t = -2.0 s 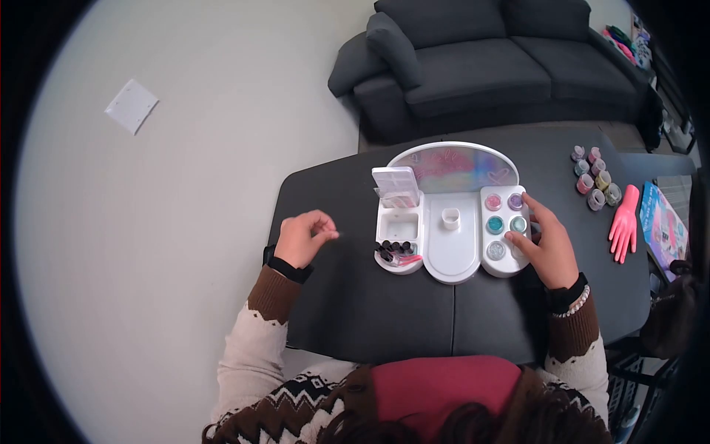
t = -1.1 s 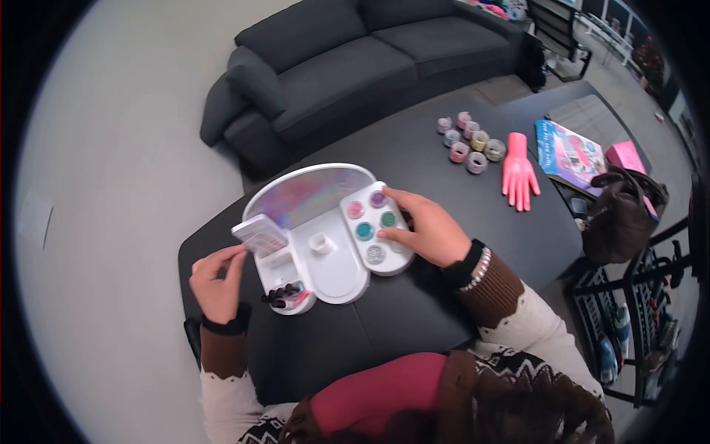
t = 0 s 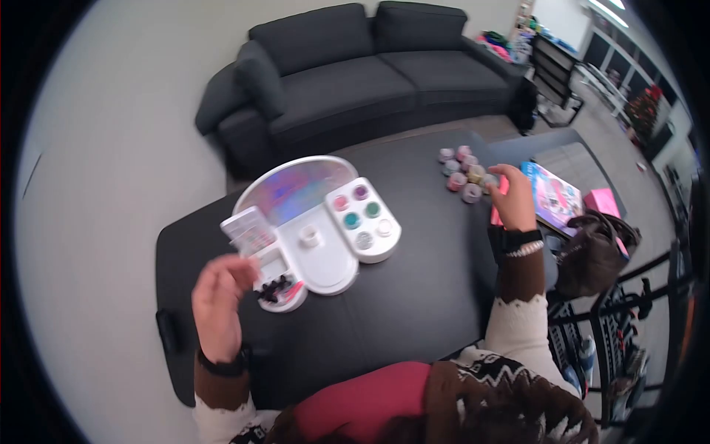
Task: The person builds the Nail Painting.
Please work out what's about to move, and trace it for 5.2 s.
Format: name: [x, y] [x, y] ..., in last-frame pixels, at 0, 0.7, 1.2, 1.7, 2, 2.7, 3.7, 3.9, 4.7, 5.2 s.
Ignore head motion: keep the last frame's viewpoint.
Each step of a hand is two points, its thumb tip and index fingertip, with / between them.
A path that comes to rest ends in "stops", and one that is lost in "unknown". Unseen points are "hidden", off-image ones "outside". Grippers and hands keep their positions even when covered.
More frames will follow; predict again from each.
green patterned pod: [489, 182] [486, 194] [381, 262] [370, 271] [367, 265] [363, 275] [366, 266] [366, 269] [360, 272] [362, 275]
yellow pod: [476, 174] [476, 174] [476, 174] [478, 181] [470, 171] [366, 272] [368, 265] [367, 269] stops
lilac pod: [469, 163] [469, 163] [469, 163] [469, 163] [469, 163] [469, 163] [469, 163] [469, 169] [385, 254] [389, 259]
left hand: [229, 270]/[247, 257] [354, 281]/[361, 272] [370, 266]/[388, 261] [369, 270]/[379, 267] [366, 272]/[373, 261] [368, 278]/[374, 262] [358, 262]/[373, 258] [365, 266]/[375, 259] [371, 277]/[372, 255] [373, 282]/[373, 261]
right hand: [487, 186]/[490, 168] [492, 195]/[493, 192] [396, 271]/[394, 261] [477, 181]/[489, 174] [470, 176]/[475, 163] [378, 279]/[371, 270] [388, 260]/[381, 241] [454, 176]/[459, 160] [379, 270]/[367, 258] [374, 277]/[369, 268]

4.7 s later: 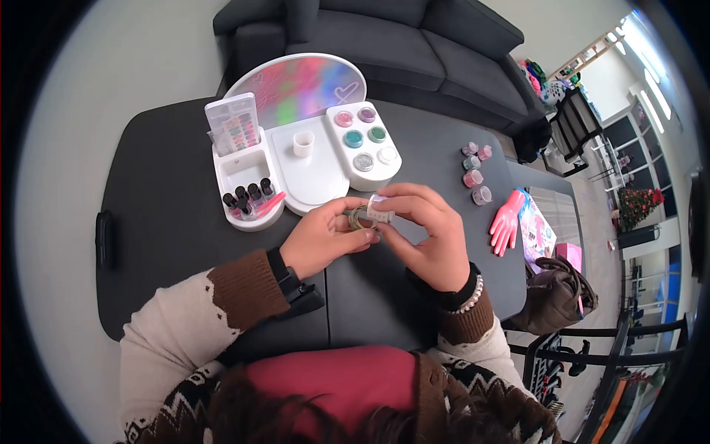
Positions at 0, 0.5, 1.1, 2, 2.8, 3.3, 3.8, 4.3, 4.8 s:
green patterned pod: [356, 219] [354, 223] [357, 226] [356, 225] [368, 229] [365, 225] [356, 230] stops
small light pink pod: [485, 152] [485, 152] [485, 152] [485, 152] [485, 152] [466, 149] [374, 231] stops
left hand: [368, 229]/[374, 204] [366, 236]/[370, 212] [368, 236]/[373, 215] [367, 233]/[371, 216] [366, 220]/[372, 212] [372, 235]/[377, 206] [371, 242]/[378, 214] stops
right hand: [389, 223]/[385, 202] [375, 229]/[376, 216] [379, 232]/[381, 220] [379, 230]/[382, 219] [485, 147]/[487, 124] [467, 153]/[466, 141] [383, 238]/[376, 221] [376, 242]/[375, 230] [376, 241]/[378, 233]

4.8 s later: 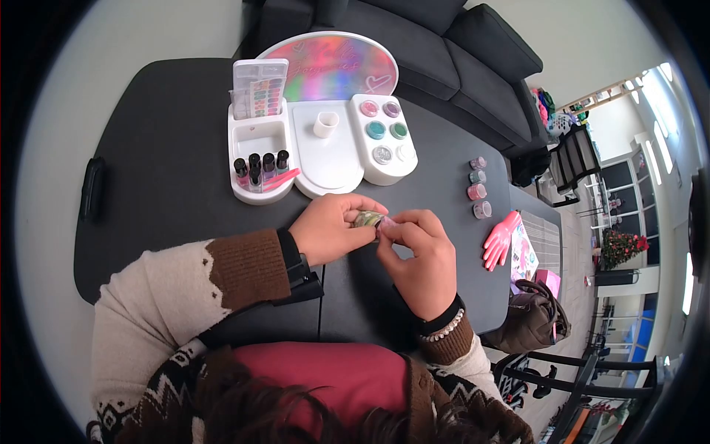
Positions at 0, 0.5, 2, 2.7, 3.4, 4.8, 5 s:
green patterned pod: [365, 220] [364, 222] [374, 206] [241, 137] [254, 145] stops
large purple patterned pod: [481, 209] [481, 209] [481, 209] [481, 209] [488, 208] [389, 202] [392, 202]
left hand: [372, 229]/[382, 212] [373, 228]/[379, 215] [378, 205]/[385, 186] [255, 148]/[260, 119] [403, 217]/[405, 212] [396, 190]/[393, 197] [403, 201]/[399, 198]
right hand: [385, 234]/[390, 226] [383, 235]/[390, 231] [403, 226]/[424, 176] [455, 203]/[465, 177] [490, 215]/[493, 214] [408, 228]/[419, 219] [407, 226]/[419, 216]

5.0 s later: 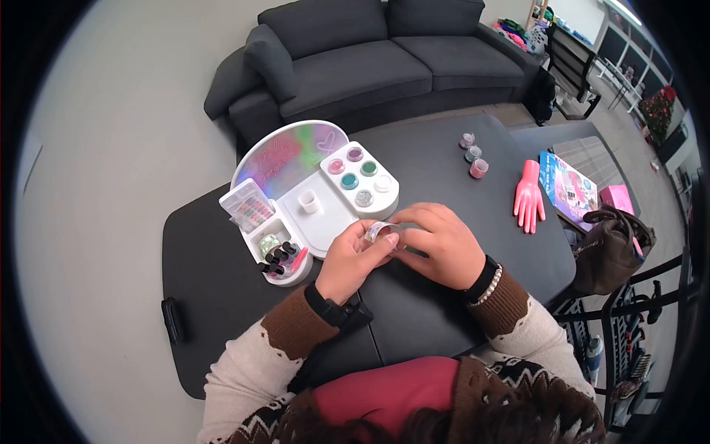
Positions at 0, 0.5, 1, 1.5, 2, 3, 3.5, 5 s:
large purple patterned pod: [383, 234] [393, 238] [400, 245] [400, 247] [399, 246] [398, 235] [399, 247] [389, 235]
coral pink pod: [478, 169] [478, 169] [481, 161] [478, 155] [472, 149] [404, 243] [407, 248] [392, 243]
left hand: [387, 230]/[389, 227] [391, 237]/[390, 233] [397, 241]/[398, 244] [395, 244]/[397, 248] [393, 244]/[396, 245] [391, 245]/[390, 243] [402, 256]/[401, 248] [383, 241]/[384, 231]
right hand: [401, 248]/[403, 237] [463, 174]/[470, 162] [479, 170]/[486, 161] [475, 161]/[488, 151] [466, 152]/[474, 149] [411, 239]/[418, 232] [413, 241]/[412, 232] [393, 246]/[392, 214]

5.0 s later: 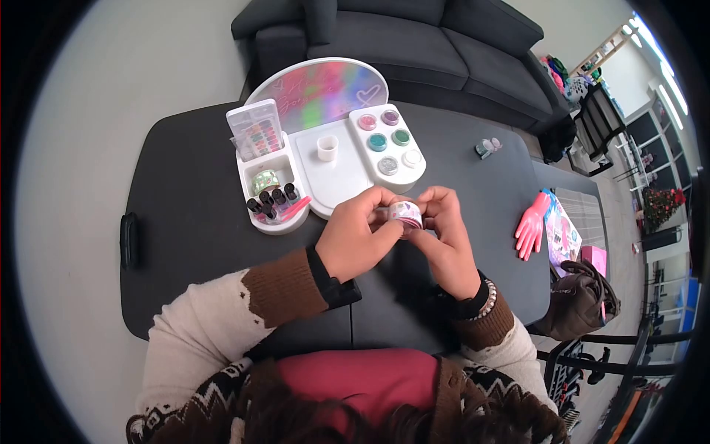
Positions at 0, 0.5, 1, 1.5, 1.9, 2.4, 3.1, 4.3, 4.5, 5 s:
large purple patterned pod: [405, 213] [400, 214] [413, 207] [418, 221] [415, 219] [407, 218] [411, 208] [406, 216] stops
coral pink pod: [407, 223] [402, 226] [414, 210] [419, 221] hidden hidden hidden hidden hidden hidden
blue pod: [483, 149] [483, 149] [483, 149] [484, 148] [427, 199] [415, 208] [413, 208] hidden hidden hidden
small purple pod: [494, 144] [494, 144] [494, 144] [494, 144] [494, 144] [494, 144] [494, 144] [418, 216] [411, 211] [411, 213]
left hand: [400, 219]/[402, 208] [398, 212]/[409, 202] [403, 204]/[408, 198] [411, 220]/[410, 211] [401, 204]/[406, 203] [398, 202]/[405, 200] [403, 208]/[406, 200] [401, 210]/[406, 196] [397, 206]/[403, 192] [397, 203]/[400, 191]
right hand: [409, 227]/[421, 193] [397, 237]/[407, 205] [427, 208]/[418, 198] [492, 148]/[492, 140] [443, 203]/[443, 194] [428, 221]/[434, 208] [418, 226]/[419, 215] [424, 222]/[425, 209] stops

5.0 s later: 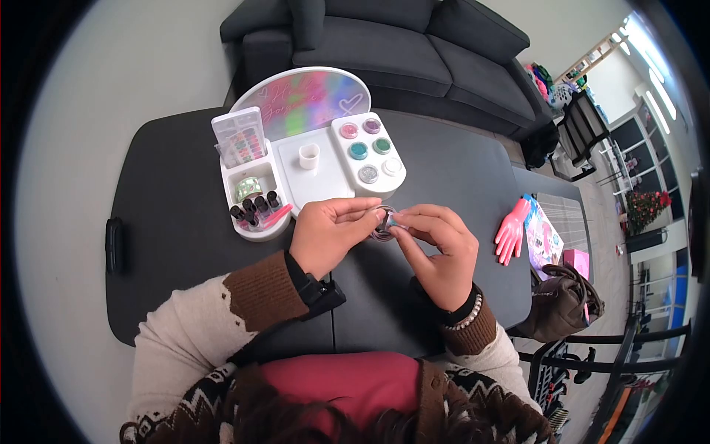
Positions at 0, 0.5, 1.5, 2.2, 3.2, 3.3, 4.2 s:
left hand: [376, 211]/[380, 199] [377, 215]/[376, 195] [380, 227]/[360, 185] [380, 228]/[360, 185] [382, 224]/[357, 180] [383, 223]/[357, 180] [383, 227]/[362, 186]
right hand: [398, 230]/[403, 215] [396, 234]/[399, 225] [390, 239]/[394, 231] [391, 250]/[388, 239] [393, 243]/[398, 234] stops

